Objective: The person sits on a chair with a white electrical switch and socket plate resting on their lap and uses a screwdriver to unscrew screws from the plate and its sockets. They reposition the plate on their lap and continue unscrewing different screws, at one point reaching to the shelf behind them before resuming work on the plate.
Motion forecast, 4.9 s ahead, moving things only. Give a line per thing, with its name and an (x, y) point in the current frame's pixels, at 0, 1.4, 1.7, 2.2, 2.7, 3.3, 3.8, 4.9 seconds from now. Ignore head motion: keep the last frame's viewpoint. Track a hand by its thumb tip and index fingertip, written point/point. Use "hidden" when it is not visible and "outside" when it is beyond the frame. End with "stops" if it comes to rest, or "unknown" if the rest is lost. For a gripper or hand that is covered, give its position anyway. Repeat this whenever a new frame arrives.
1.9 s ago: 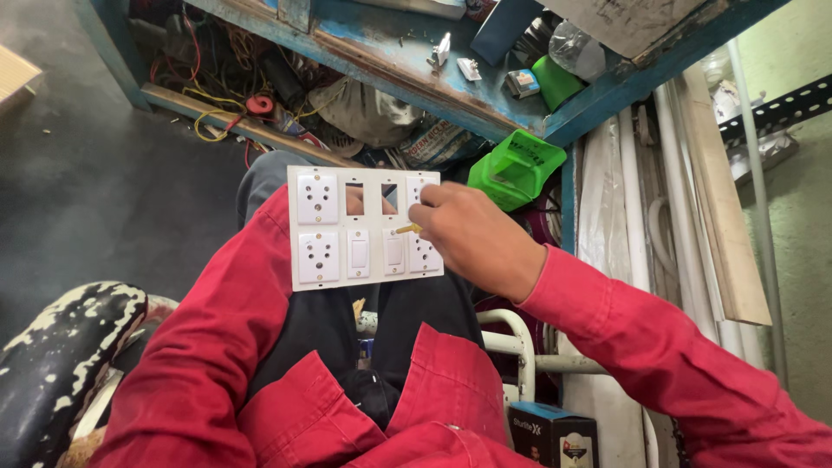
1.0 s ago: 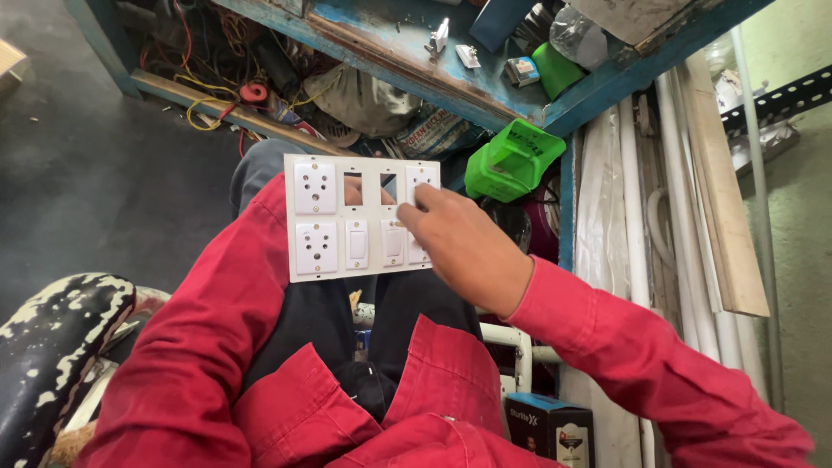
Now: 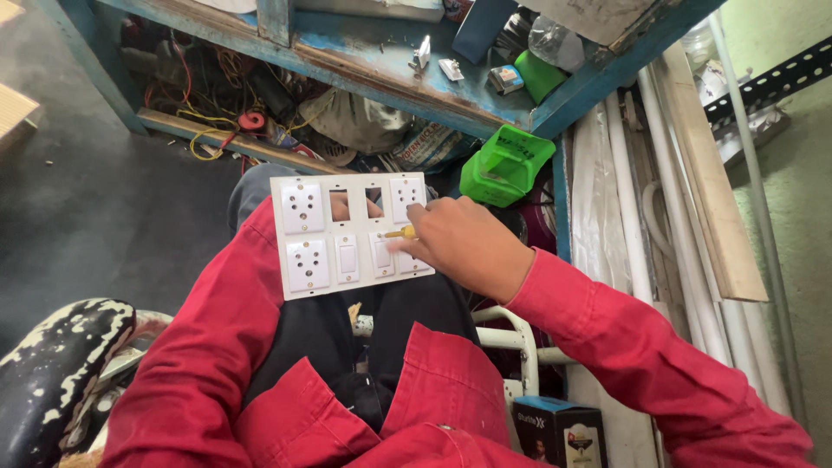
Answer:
yellow screwdriver: (404, 233) hidden (398, 233) (422, 245) (413, 229) (404, 228) stops
left hand: (333, 224)/(367, 220) (362, 219)/(383, 218) (359, 219)/(386, 213) (364, 224)/(387, 221) (369, 220)/(389, 217) (364, 221)/(385, 220) (360, 221)/(382, 213) (366, 215)/(387, 214)
right hand: (399, 246)/(429, 231) (411, 251)/(399, 243) (397, 239)/(423, 236) (433, 232)/(450, 255) (421, 219)/(439, 225) (407, 237)/(421, 228) (398, 249)/(408, 228) (407, 240)/(421, 237)

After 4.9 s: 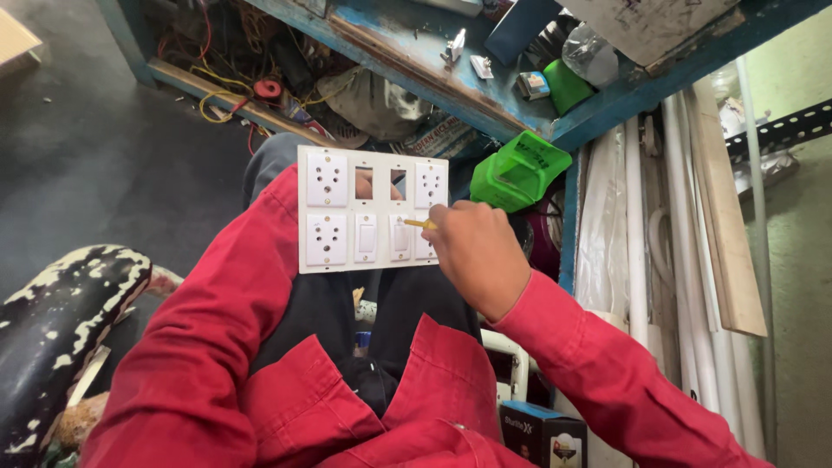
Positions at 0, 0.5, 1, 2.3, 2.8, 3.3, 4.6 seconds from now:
white switch and socket plate: (373, 209) (371, 222) (378, 227) (373, 194) (377, 202) (377, 199) (385, 199)
yellow screwdriver: (425, 225) (438, 245) (439, 266) (434, 228) (438, 229) (441, 234) (424, 209)
left hand: (380, 202)/(400, 203) (381, 208)/(401, 206) (404, 206)/(423, 206) (375, 189)/(393, 187) (362, 203)/(385, 202) (357, 194)/(375, 202) (389, 192)/(404, 191)
right hand: (427, 233)/(441, 232) (437, 243)/(444, 243) (437, 269)/(444, 276) (432, 232)/(438, 226) (434, 227)/(443, 224) (439, 230)/(445, 228) (427, 208)/(446, 215)

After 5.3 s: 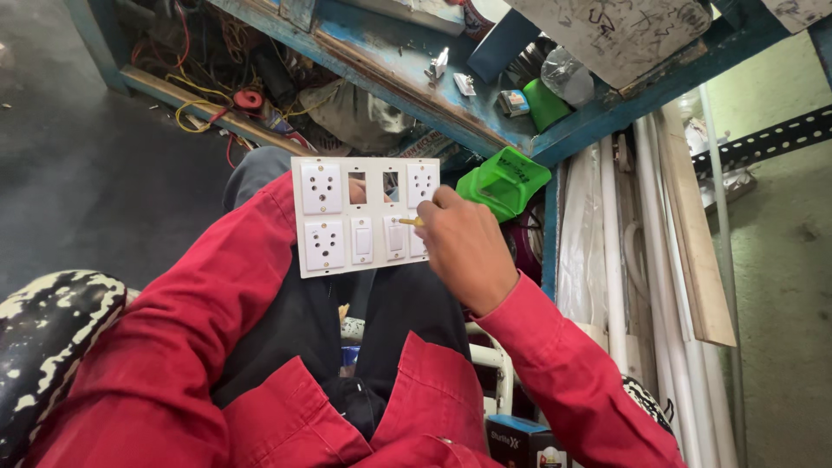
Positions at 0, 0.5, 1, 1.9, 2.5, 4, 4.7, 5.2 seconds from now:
yellow screwdriver: (416, 222) (428, 229) (441, 235) (423, 235) (418, 238) (409, 232) (415, 233) (418, 236)
left hand: (380, 204)/(392, 204) (375, 210)/(389, 208) (370, 210)/(389, 212) (356, 213)/(377, 216) (363, 211)/(379, 216) (372, 209)/(389, 211) stops
right hand: (418, 232)/(432, 229) (437, 237)/(420, 232) (440, 242)/(446, 226) (415, 249)/(432, 229) (414, 245)/(432, 253) (413, 238)/(430, 256) (419, 235)/(431, 248) (416, 242)/(433, 253)

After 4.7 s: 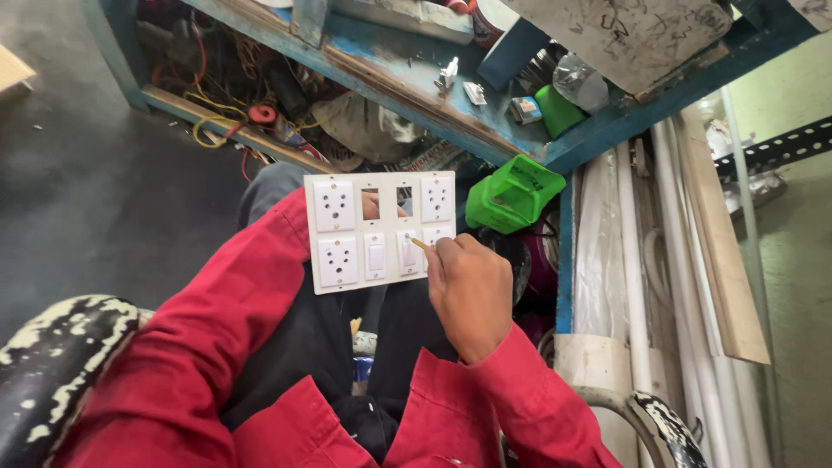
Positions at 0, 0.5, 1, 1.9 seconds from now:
left hand: (385, 222)/(404, 224) (386, 220)/(403, 220) (380, 221)/(397, 222) (370, 223)/(386, 227)

